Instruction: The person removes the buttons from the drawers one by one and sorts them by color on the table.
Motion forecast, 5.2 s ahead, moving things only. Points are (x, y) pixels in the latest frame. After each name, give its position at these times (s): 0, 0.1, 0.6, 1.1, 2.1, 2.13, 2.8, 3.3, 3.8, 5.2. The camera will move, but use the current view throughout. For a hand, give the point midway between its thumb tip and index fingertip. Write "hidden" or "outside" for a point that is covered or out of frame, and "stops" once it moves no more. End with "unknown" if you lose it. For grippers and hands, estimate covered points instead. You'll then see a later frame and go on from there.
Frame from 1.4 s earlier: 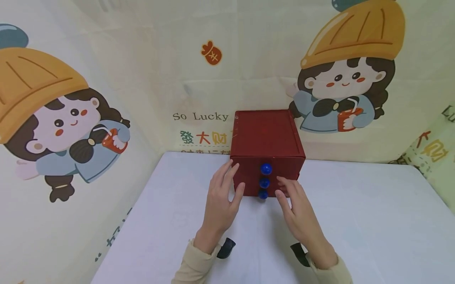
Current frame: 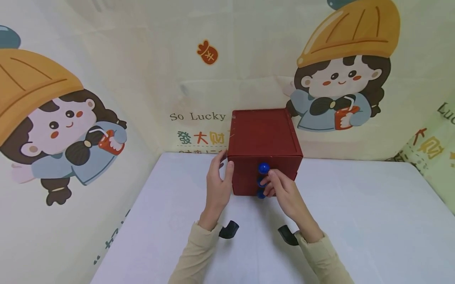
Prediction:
red drawer with blue knob: (264, 164) (264, 164) (264, 164) (265, 164) (265, 163) (265, 163) (265, 164) (265, 165) (266, 168) (266, 178)
left hand: (229, 157) (229, 156) (229, 153) (231, 150) stops
right hand: (267, 179) (266, 178) (265, 175) (261, 171) (261, 171) (261, 171) (261, 172) (261, 175) (261, 177) (262, 186)

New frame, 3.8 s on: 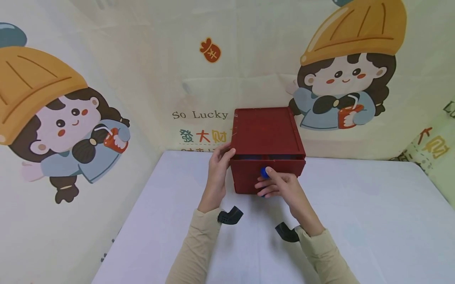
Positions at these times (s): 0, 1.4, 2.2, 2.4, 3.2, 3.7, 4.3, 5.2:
red drawer with blue knob: (268, 167) (269, 177) (269, 182) (270, 183) (270, 188) (271, 191) (272, 197) (273, 203)
right hand: (263, 176) (264, 184) (265, 192) (266, 193) unknown

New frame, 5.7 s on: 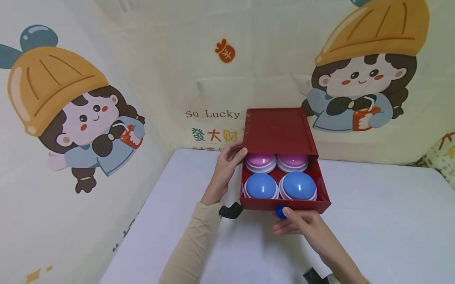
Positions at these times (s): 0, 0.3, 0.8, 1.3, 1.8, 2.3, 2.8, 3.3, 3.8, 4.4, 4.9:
red drawer with blue knob: (284, 205) (285, 206) (285, 209) (285, 213) (285, 215) (284, 218) (284, 222) (284, 227) stops
right hand: (281, 216) (281, 216) (281, 219) (281, 223) (281, 224) (279, 227) (279, 232) (279, 238) stops

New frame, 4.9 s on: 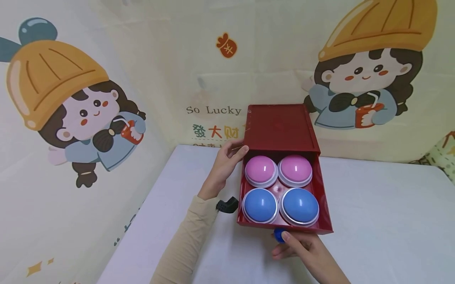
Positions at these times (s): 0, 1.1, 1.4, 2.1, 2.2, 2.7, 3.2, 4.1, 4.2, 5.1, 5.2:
right hand: (279, 237) (298, 238) (301, 237) (313, 228) (313, 225) (309, 217) (303, 213) (296, 210) (296, 211) stops

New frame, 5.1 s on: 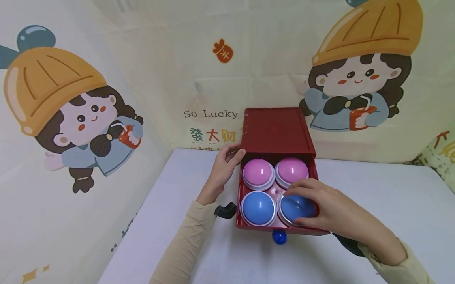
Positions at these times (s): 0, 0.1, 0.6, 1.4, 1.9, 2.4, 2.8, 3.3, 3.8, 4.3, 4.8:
blue dome button with white base: (297, 209) (297, 209) (297, 209) (297, 208) (298, 204) (300, 202) (301, 199) (305, 195) (312, 190) (320, 185) (326, 183)
right hand: (290, 213) (291, 215) (292, 218) (292, 218) (295, 214) (297, 210) (299, 208) (302, 204) (309, 200) (317, 195) (324, 190)

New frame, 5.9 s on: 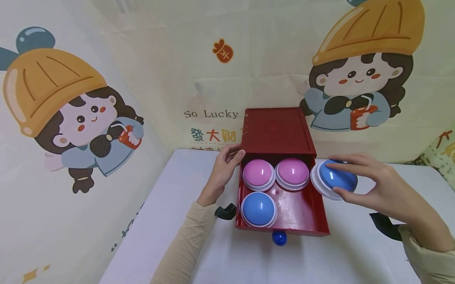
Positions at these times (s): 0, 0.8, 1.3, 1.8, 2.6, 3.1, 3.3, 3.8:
right hand: (334, 183) (341, 176) (343, 175) (339, 174) (330, 178) (326, 181) (326, 181) (323, 184)

